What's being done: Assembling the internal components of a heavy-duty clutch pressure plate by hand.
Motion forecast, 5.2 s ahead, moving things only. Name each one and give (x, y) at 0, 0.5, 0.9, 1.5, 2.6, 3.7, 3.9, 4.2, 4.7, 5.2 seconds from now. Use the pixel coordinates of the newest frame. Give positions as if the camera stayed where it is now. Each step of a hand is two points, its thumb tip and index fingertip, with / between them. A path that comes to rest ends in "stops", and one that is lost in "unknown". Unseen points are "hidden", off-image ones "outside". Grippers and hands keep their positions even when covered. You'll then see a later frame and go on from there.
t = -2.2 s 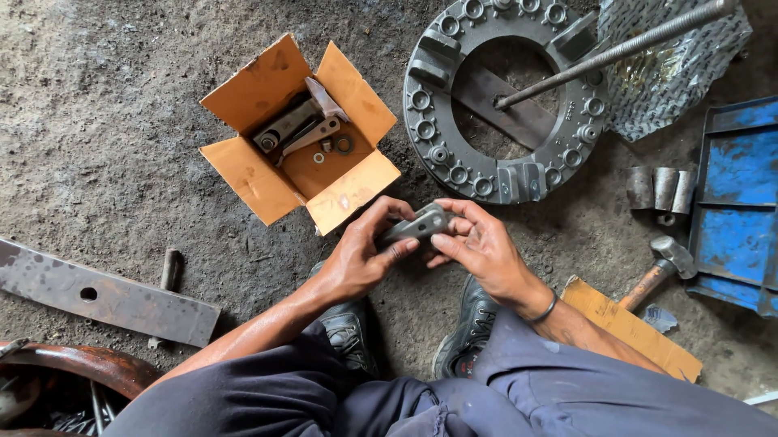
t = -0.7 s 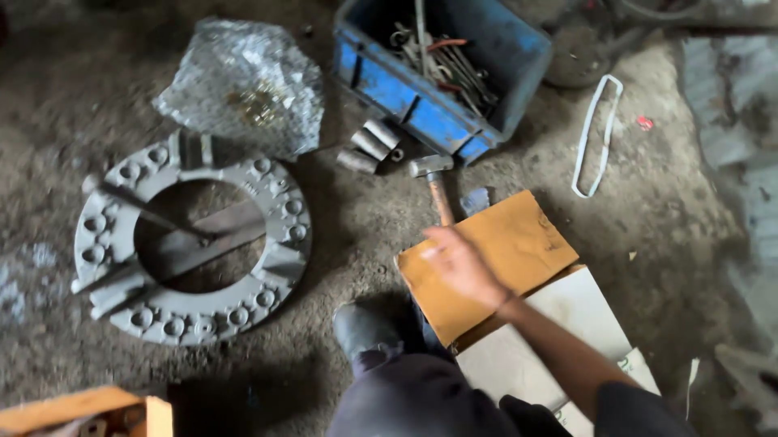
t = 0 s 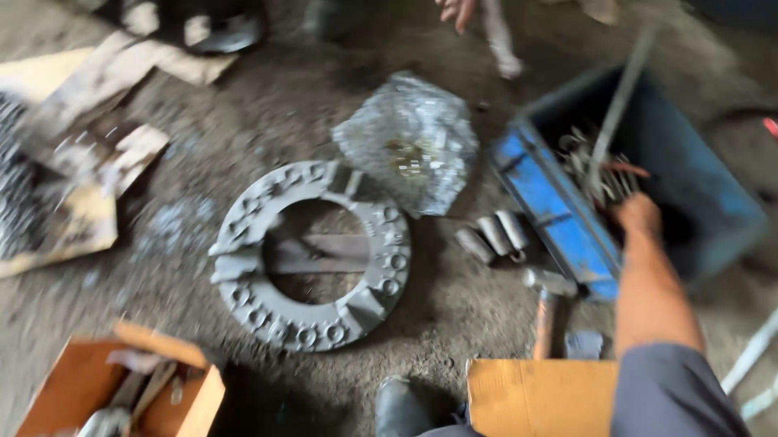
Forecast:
thin green-handled screwdriver: hidden hidden (203, 427) outside (297, 426) (266, 409) (270, 428) outside stops
left hand: outside/(84, 422) outside outside outside outside outside outside outside outside outside
right hand: (606, 203)/(622, 202) (411, 167)/(414, 167) outside outside (272, 417)/(264, 413) (256, 419)/(262, 400) (267, 431)/(265, 413) outside outside outside

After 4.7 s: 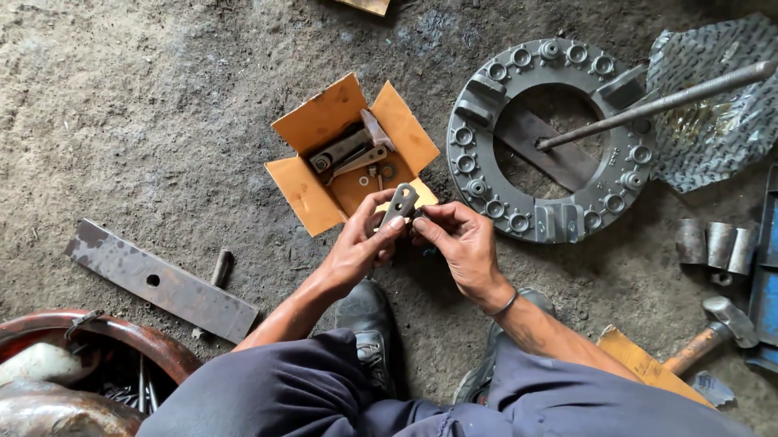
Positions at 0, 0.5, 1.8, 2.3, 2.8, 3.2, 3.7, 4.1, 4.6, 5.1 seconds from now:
grey metal release lever: (400, 206) (400, 209) (381, 191) (389, 195) (396, 195) (409, 228) (398, 219) (398, 214) (408, 211) (521, 113)
dark threaded pivot eyebolt: (416, 216) (415, 217) (400, 197) (411, 205) (418, 205) (419, 210) (420, 216) (422, 213) (434, 215) (540, 140)
left hand: (399, 223)/(401, 195) (396, 223)/(400, 200) (375, 202)/(373, 175) (387, 210)/(387, 176) (388, 211)/(388, 177) (409, 252)/(399, 200) (403, 247)/(393, 202) (400, 236)/(392, 196) (409, 232)/(404, 193) (517, 142)/(513, 109)
right hand: (421, 223)/(421, 212) (414, 225)/(417, 214) (400, 207)/(405, 192) (414, 217)/(421, 200) (420, 218)/(425, 201) (444, 230)/(443, 209) (441, 220)/(443, 198) (446, 210)/(426, 204) (462, 217)/(440, 200) (562, 165)/(534, 141)

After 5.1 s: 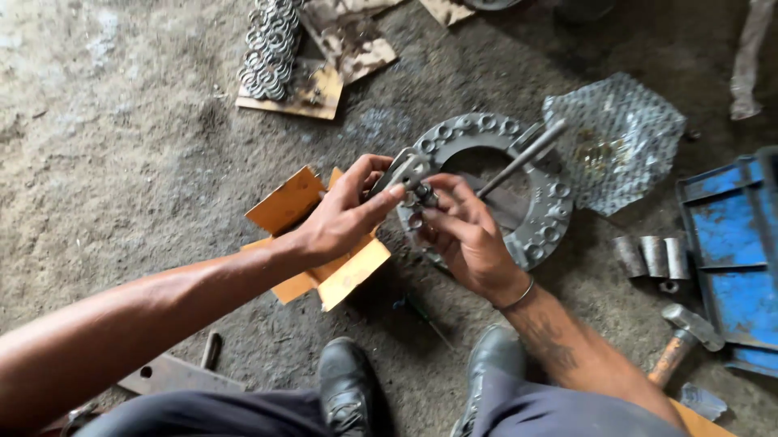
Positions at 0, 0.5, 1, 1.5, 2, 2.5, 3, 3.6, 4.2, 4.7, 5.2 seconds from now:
grey metal release lever: (401, 174) (413, 204) (397, 225) (396, 226) (400, 225) (403, 226) (403, 224) (410, 233) (420, 264) (425, 251) (438, 261)
dark threaded pivot eyebolt: (421, 191) (438, 210) (417, 226) (421, 227) (423, 227) (427, 228) (425, 230) (425, 232) (417, 241) (408, 239) (400, 238)
steel eyebolt nut: (427, 198) (443, 211) (410, 227) (419, 228) (419, 228) (423, 230) (420, 233) hidden hidden (439, 237) (456, 241)
left hand: (398, 195)/(400, 172) (413, 215)/(412, 203) (398, 231)/(399, 221) (398, 231)/(400, 222) (403, 233)/(403, 222) (405, 232)/(408, 224) (403, 231)/(407, 222) (394, 235)/(419, 224) (391, 238)/(422, 233) (404, 238)/(431, 237) (377, 231)/(396, 237)
right hand: (439, 206)/(419, 192) (458, 192)/(442, 201) (429, 222)/(419, 226) (440, 216)/(431, 234) (441, 219)/(427, 233) (445, 216)/(431, 223) (442, 225)/(430, 219) (425, 241)/(426, 227) (424, 255)/(424, 231) (441, 246)/(432, 234) (461, 252)/(450, 245)

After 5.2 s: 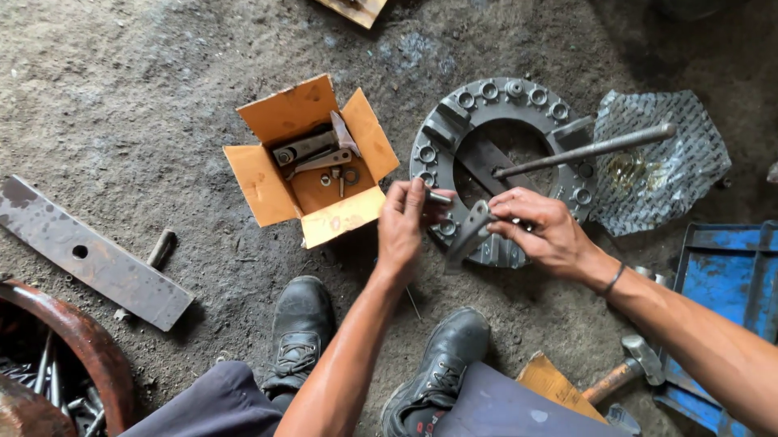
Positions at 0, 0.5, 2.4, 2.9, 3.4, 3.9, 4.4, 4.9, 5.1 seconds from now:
grey metal release lever: (468, 234) (453, 242) hidden hidden hidden hidden (470, 221) stops
dark threaded pivot eyebolt: (438, 198) (413, 197) (423, 196) (436, 192) (452, 170) (496, 164) (481, 174) (466, 182) (464, 186)
steel eyebolt nut: (523, 223) hidden hidden hidden hidden (489, 238) stops
left hand: (416, 182)/(433, 195) (392, 174)/(406, 183) (430, 168)/(438, 180) (451, 174)/(455, 186) (461, 166)/(468, 159) (506, 185)/(511, 148) (490, 187)/(491, 161) (474, 193)/(470, 172) (473, 197)/(469, 176)
right hand: (496, 233)/(487, 222) (470, 225)/(472, 224) unknown

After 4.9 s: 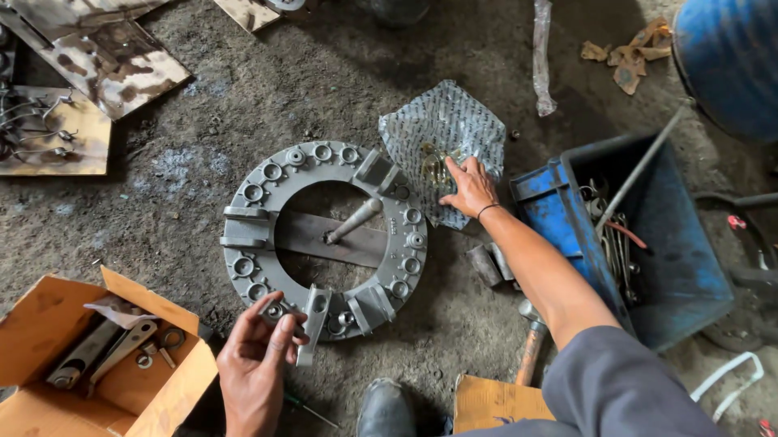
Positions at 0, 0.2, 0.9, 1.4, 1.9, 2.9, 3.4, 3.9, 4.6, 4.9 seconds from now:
dark threaded pivot eyebolt: (276, 312) (279, 314) (269, 296) (278, 320) (278, 322) (291, 323) (292, 329) (288, 313) (312, 311) (304, 320)
left hand: (288, 321)/(277, 295) (291, 322)/(281, 297) (275, 318)/(270, 278) (285, 353)/(286, 287) (288, 354)/(286, 289) (299, 354)/(315, 302) (303, 358)/(319, 317) (292, 343)/(293, 286) (324, 341)/(298, 285) (314, 348)/(293, 310)
right hand: (442, 204)/(446, 159) (442, 203)/(445, 161) (447, 204)/(447, 202) (334, 361)/(285, 318) (342, 378)/(308, 288) (347, 383)/(302, 302) (358, 375)/(311, 311) (383, 340)/(336, 288) (382, 347)/(325, 298) (366, 375)/(307, 309)

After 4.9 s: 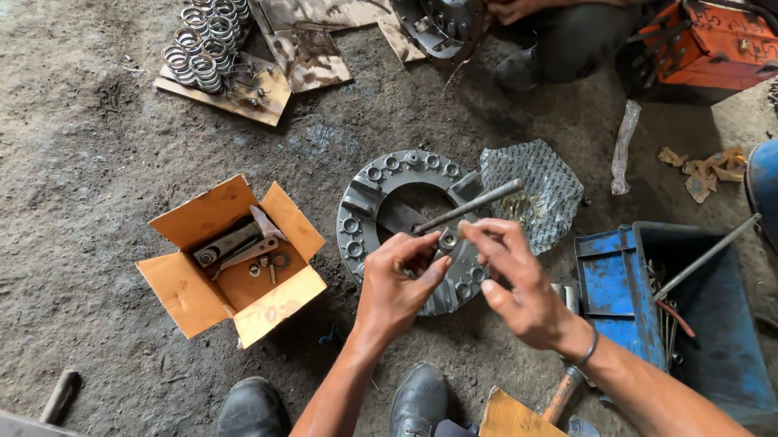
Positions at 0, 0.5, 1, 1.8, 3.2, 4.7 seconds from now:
dark threaded pivot eyebolt: (446, 242) (445, 251) (453, 257) (453, 250) (469, 256) (463, 255)
left hand: (448, 262)/(439, 234) (447, 265)/(435, 247) (448, 275)/(443, 251) (450, 265)/(445, 243) (460, 273)/(461, 254) (455, 272)/(455, 251)
right hand: (487, 286)/(465, 226) (476, 284)/(458, 238) (490, 280)/(470, 251) (501, 267)/(478, 240) (476, 261)/(461, 252) (469, 260)/(458, 257)

